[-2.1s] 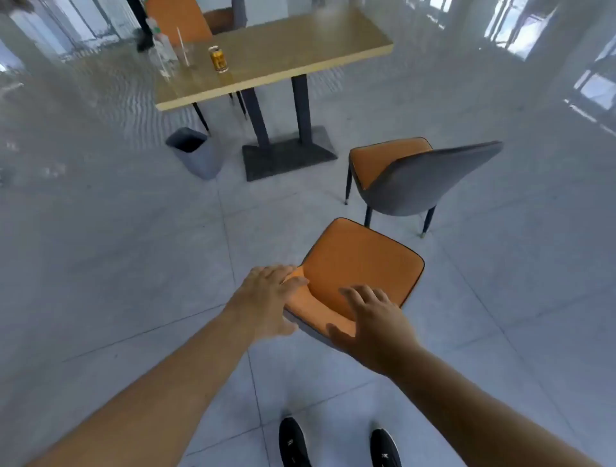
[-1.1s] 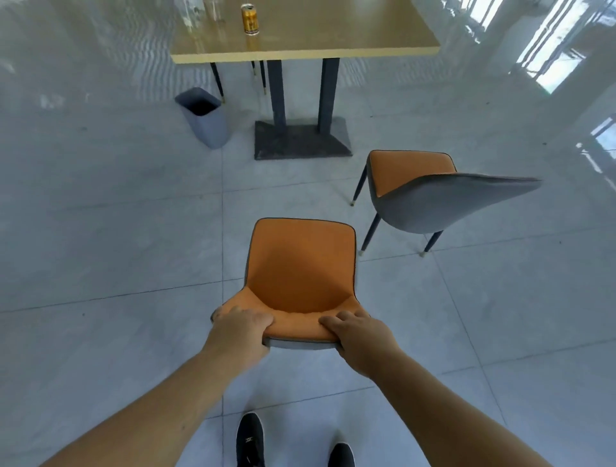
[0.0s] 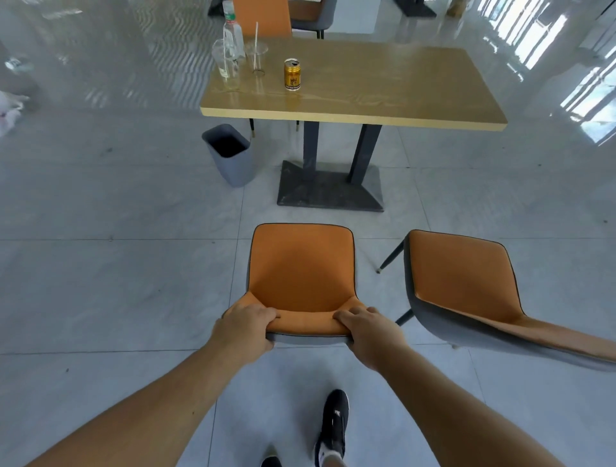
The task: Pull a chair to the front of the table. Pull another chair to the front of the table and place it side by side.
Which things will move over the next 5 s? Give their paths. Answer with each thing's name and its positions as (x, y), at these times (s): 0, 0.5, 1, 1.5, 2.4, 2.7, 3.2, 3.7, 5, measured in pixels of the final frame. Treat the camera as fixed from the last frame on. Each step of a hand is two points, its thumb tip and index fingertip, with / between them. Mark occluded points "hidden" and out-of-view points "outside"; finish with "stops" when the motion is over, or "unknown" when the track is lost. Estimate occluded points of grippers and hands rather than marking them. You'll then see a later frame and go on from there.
orange chair with grey back: (301, 285) (312, 224) (309, 183) (298, 189) (298, 189) (298, 189) (298, 189) (298, 189) (325, 158)
orange chair with grey back: (476, 299) (476, 299) (476, 299) (476, 299) (482, 300) (471, 279) (446, 222) (441, 182) (438, 162)
left hand: (278, 336)/(280, 313) (296, 234)/(299, 218) (297, 172)/(298, 162) (425, 155)/(408, 141) (559, 359)/(547, 330) (524, 317)/(519, 302) (473, 233)/(472, 223) (463, 189)/(460, 179) (354, 191)/(355, 175)
right hand: (344, 332)/(334, 316) (349, 233)/(342, 224) (343, 173)/(340, 168) (425, 172)/(439, 160) outside/(600, 338) (582, 329)/(569, 307) (524, 242)/(515, 226) (506, 191)/(497, 180) (445, 183)/(440, 184)

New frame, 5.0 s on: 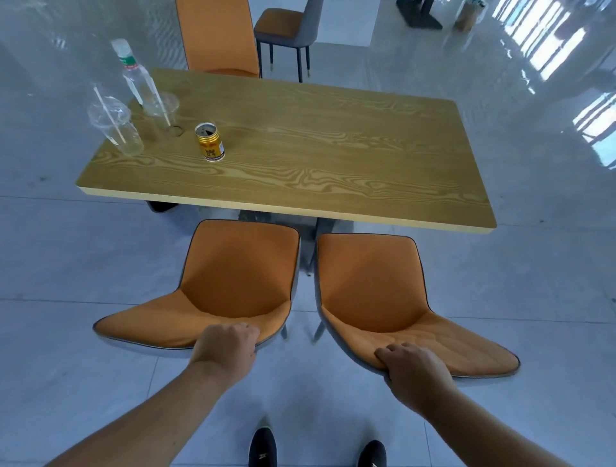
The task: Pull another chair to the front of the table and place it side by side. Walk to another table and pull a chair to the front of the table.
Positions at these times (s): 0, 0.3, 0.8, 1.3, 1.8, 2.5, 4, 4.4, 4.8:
orange chair with grey back: (226, 287) (230, 291) (212, 324) stops
orange chair with grey back: (385, 306) (368, 311) (387, 407) stops
left hand: (242, 372)/(240, 357) (254, 371)/(250, 362) (430, 254)/(402, 229) outside outside outside outside outside outside
right hand: (383, 367)/(378, 361) (344, 371)/(343, 366) (493, 289)/(498, 273) outside outside outside outside outside outside

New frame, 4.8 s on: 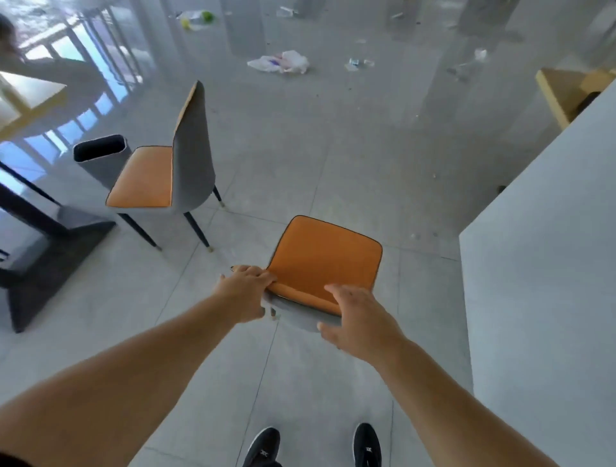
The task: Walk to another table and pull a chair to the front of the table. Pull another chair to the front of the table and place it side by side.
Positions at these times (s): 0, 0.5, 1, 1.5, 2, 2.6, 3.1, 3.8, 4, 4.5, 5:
orange chair with grey back: (321, 270) (288, 275) (101, 353) (47, 326) outside outside outside outside outside outside outside
orange chair with grey back: (168, 168) (168, 168) (168, 168) (168, 168) (168, 168) (168, 168) (167, 156) (131, 176) (101, 182) (85, 186) (94, 185)
left hand: (267, 313)/(276, 279) (239, 312)/(239, 309) (58, 397)/(51, 395) outside outside outside (173, 98)/(160, 110) (118, 136)/(117, 130) (74, 145)/(76, 139) (42, 158)/(25, 157) outside
right hand: (319, 320)/(328, 282) (304, 318)/(295, 299) (109, 305)/(99, 316) (18, 253)/(11, 262) outside outside (170, 96)/(169, 93) (137, 125)/(126, 128) (99, 132)/(88, 137) (63, 141)/(52, 137) (38, 162)/(35, 163)

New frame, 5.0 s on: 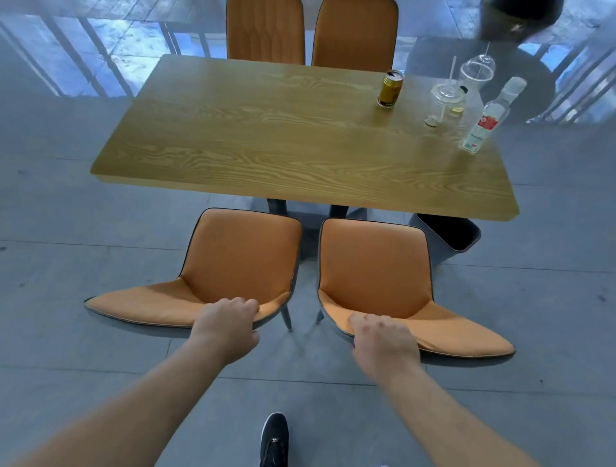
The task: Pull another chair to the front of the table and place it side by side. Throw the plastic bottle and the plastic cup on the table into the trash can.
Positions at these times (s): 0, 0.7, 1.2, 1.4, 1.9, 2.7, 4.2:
orange chair with grey back: (226, 272) (228, 271) (231, 275) (320, 236) stops
orange chair with grey back: (387, 291) (383, 291) (369, 293) (441, 269) stops
clear plastic bottle: (491, 118) (491, 118) (491, 118) (491, 118) (491, 118) (491, 118) (536, 110)
clear plastic cup with domed lid and straw: (472, 81) (472, 81) (472, 81) (472, 81) (472, 81) (472, 81) (519, 87)
left hand: (258, 329)/(251, 320) (240, 329)/(234, 330) (261, 334)/(251, 335) (306, 297)/(287, 279) unknown
right hand: (362, 337)/(358, 333) (357, 336)/(355, 337) (336, 346)/(337, 346) (323, 312)/(338, 292) outside outside (557, 77)/(517, 65)

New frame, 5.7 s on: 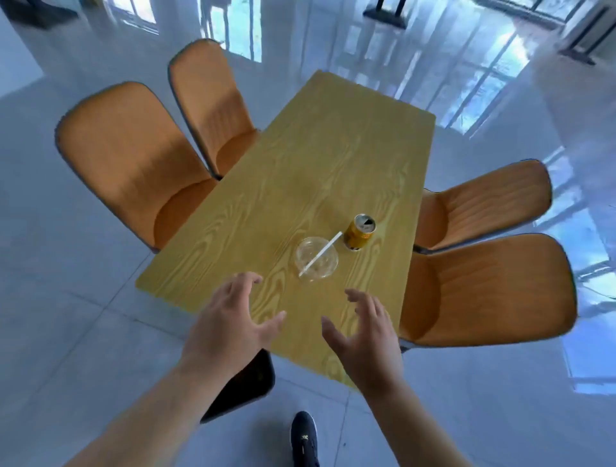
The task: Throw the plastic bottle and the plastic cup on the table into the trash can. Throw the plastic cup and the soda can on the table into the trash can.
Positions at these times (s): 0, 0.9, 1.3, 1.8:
clear plastic cup with flat lid and straw: (316, 258) (274, 292) (168, 346) (190, 370)
gold soda can: (359, 232) (326, 280) (246, 365) (243, 370)
left hand: (286, 317)/(262, 282) (290, 308)/(271, 263) (184, 372)/(161, 311) (201, 389)/(183, 342)
right hand: (324, 318)/(346, 292) (319, 287)/(331, 249) (231, 387)/(250, 339) (231, 384)/(248, 348)

